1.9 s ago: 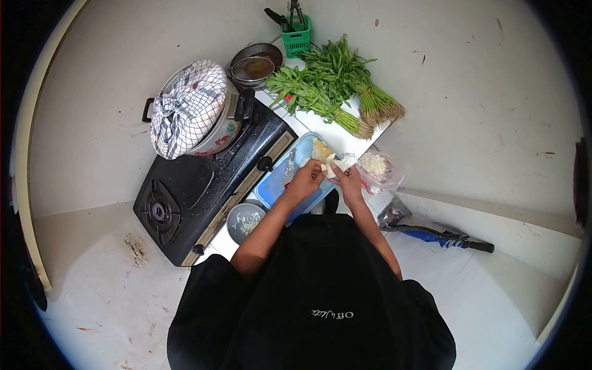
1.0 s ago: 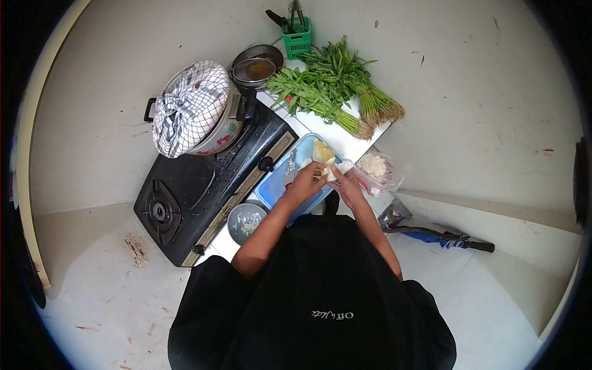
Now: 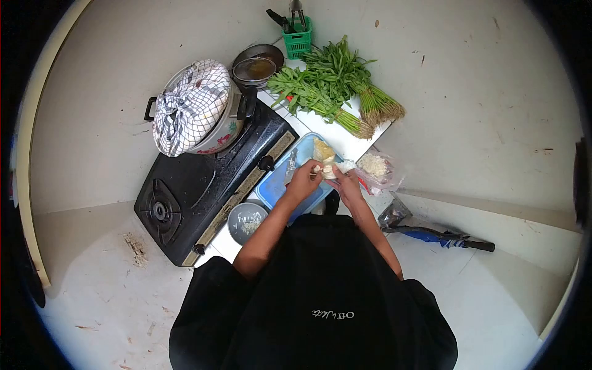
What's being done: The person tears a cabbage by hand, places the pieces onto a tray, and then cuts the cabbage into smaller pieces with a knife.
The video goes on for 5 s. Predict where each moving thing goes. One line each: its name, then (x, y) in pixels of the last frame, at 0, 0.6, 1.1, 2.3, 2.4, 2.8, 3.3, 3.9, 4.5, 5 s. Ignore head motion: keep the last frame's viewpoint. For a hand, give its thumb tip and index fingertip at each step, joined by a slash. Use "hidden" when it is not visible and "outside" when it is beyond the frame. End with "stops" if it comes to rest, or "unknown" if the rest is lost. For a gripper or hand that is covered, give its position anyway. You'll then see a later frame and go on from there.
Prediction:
large pale cabbage leaf: (333, 170) (333, 169) (333, 168) (331, 171) (330, 172) (328, 173) (328, 173) (327, 174) (320, 176) (319, 175)
left hand: (322, 174)/(321, 167) (320, 168)/(321, 163) (319, 169)/(320, 170) (323, 176)/(320, 168) (322, 173)/(321, 167) (318, 172)/(316, 174) (319, 170)/(319, 173) (322, 179)/(320, 180) (320, 171)/(318, 171) (319, 185)/(317, 184)
right hand: (333, 167)/(335, 162) (334, 166)/(335, 161) (333, 166)/(335, 162) (329, 172)/(330, 173) (330, 173)/(331, 172) (329, 173)/(330, 169) (330, 170)/(331, 164) (332, 171)/(331, 164) (323, 178)/(321, 176) (325, 174)/(323, 169)

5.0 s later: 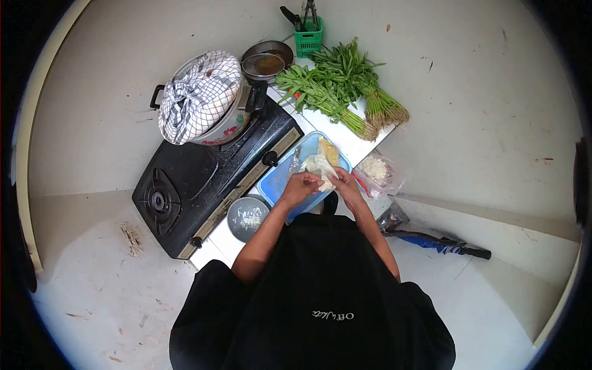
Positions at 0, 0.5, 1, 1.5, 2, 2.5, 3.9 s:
kitchen knife with red handle: (294, 165) (275, 178) (256, 202) (246, 231) (244, 233) (248, 225) (249, 232)
large pale cabbage leaf: (323, 173) (314, 189) (303, 194) (292, 197) stops
left hand: (322, 183)/(320, 182) (293, 194)/(288, 183) (291, 206)/(284, 198) (289, 219)/(290, 216) (289, 224)/(287, 230) (294, 222)/(289, 227) (296, 222)/(293, 225)
right hand: (329, 173)/(327, 168) (319, 183)/(317, 180) (305, 186)/(307, 183) (294, 193)/(295, 188) (294, 200)/(290, 192) (294, 198)/(290, 191) (299, 197)/(298, 190)

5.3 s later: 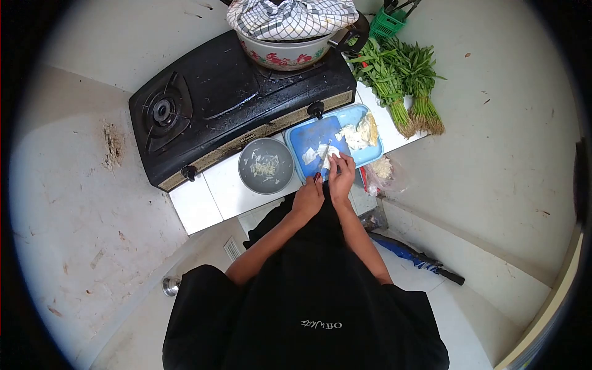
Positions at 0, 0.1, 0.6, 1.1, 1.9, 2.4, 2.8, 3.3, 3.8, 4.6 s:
kitchen knife with red handle: (322, 164) (321, 164) (323, 162) (324, 165) (322, 156) (320, 150) (318, 141) (323, 135) (336, 135) (335, 134)
large pale cabbage leaf: (330, 155) (330, 156) (330, 154) (331, 154) (332, 156) (332, 159) (331, 161) (340, 158) (344, 154) (345, 153)
left hand: (320, 180)/(312, 183) (320, 182)/(311, 186) (322, 180)/(314, 185) (323, 184)/(314, 188) (319, 174)/(310, 176) (320, 172)/(310, 175) (327, 167)/(317, 158) (334, 165)/(324, 152) (343, 158)/(335, 155) (344, 157)/(337, 158)
right hand: (333, 160)/(334, 156) (333, 159)/(334, 155) (333, 158)/(334, 155) (333, 157)/(334, 156) (334, 156)/(335, 156) (332, 158)/(340, 151) (336, 165)/(335, 156) (346, 160)/(343, 150) (347, 152)/(344, 141) (350, 154)/(344, 142)

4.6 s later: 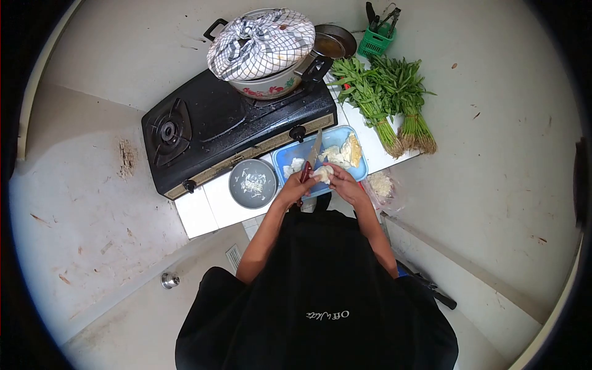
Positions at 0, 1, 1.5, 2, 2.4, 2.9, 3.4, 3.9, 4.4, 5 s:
kitchen knife with red handle: (313, 156) (308, 179) (311, 180) (311, 180) (312, 177) (307, 182) (314, 186) (317, 178) (308, 182) (281, 184)
large pale cabbage leaf: (323, 174) (315, 170) (312, 171) (313, 172) (313, 171) (318, 174) (319, 175) (320, 175) (321, 175) (311, 166)
left hand: (319, 179)/(315, 179) (307, 193)/(303, 200) (308, 196)/(303, 201) (308, 199)/(301, 204) (309, 196)/(300, 199) (305, 197)/(298, 200) (311, 203)/(302, 206) (312, 198)/(303, 200) (304, 201)/(294, 201) (286, 201)/(281, 205)
right hand: (327, 175)/(323, 163) (319, 175)/(324, 166) (320, 175)/(319, 167) (318, 175)/(319, 168) (318, 174)/(319, 168) (322, 176)/(324, 167) (322, 177)/(324, 173) (322, 177)/(323, 173) (322, 176)/(324, 170) (291, 179)/(307, 158)

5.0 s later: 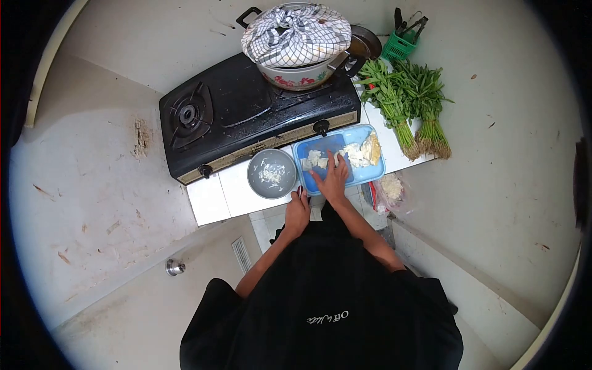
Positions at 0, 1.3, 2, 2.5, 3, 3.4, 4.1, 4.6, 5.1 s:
kitchen knife with red handle: (302, 176) (311, 170) (315, 169) (318, 168) (313, 168) (312, 169) (316, 175) (323, 182) (329, 181)
large pale cabbage leaf: (333, 160) (349, 135) hidden hidden hidden hidden hidden hidden hidden
small pale cabbage piece: hidden hidden (358, 161) (361, 164) (356, 169) (352, 171) (332, 167) stops
right hand: (312, 171)/(329, 152) (346, 142)/(346, 133) (363, 171)/(363, 162) (364, 169)/(365, 160) (363, 167)/(357, 164) (358, 170)/(353, 167) (334, 170)/(336, 166) (341, 176)/(341, 169) (338, 177)/(338, 171)

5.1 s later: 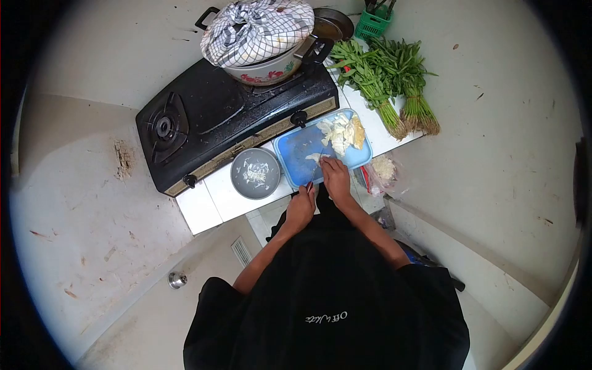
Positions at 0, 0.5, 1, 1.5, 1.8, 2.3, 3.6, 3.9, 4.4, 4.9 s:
kitchen knife with red handle: (314, 173) (316, 168) (312, 171) (293, 170) (294, 168) (305, 166) (299, 164) (300, 163) (288, 162) (289, 171)
small pale cabbage piece: (316, 157) (315, 157) (319, 159) (305, 164) (311, 162) hidden hidden hidden hidden hidden
pale cabbage leaf piece: hidden hidden hidden hidden hidden (350, 137) (350, 137) (352, 137) (304, 150) (301, 149)
left hand: (313, 190)/(305, 192) (313, 184)/(304, 186) (308, 191)/(302, 192) (294, 190)/(291, 194) (295, 188)/(292, 193) (304, 184)/(300, 187) (299, 181)/(295, 186) (299, 180)/(295, 185) (291, 180)/(289, 182) (291, 185)/(288, 192)
right hand: (323, 168)/(322, 161) (322, 169)/(321, 160) (324, 167)/(326, 154) (305, 173)/(304, 160) (311, 170)/(310, 157) (346, 162)/(353, 149) (353, 149)/(350, 148) (362, 144)/(354, 148) (320, 158)/(317, 159) (306, 160)/(305, 147)

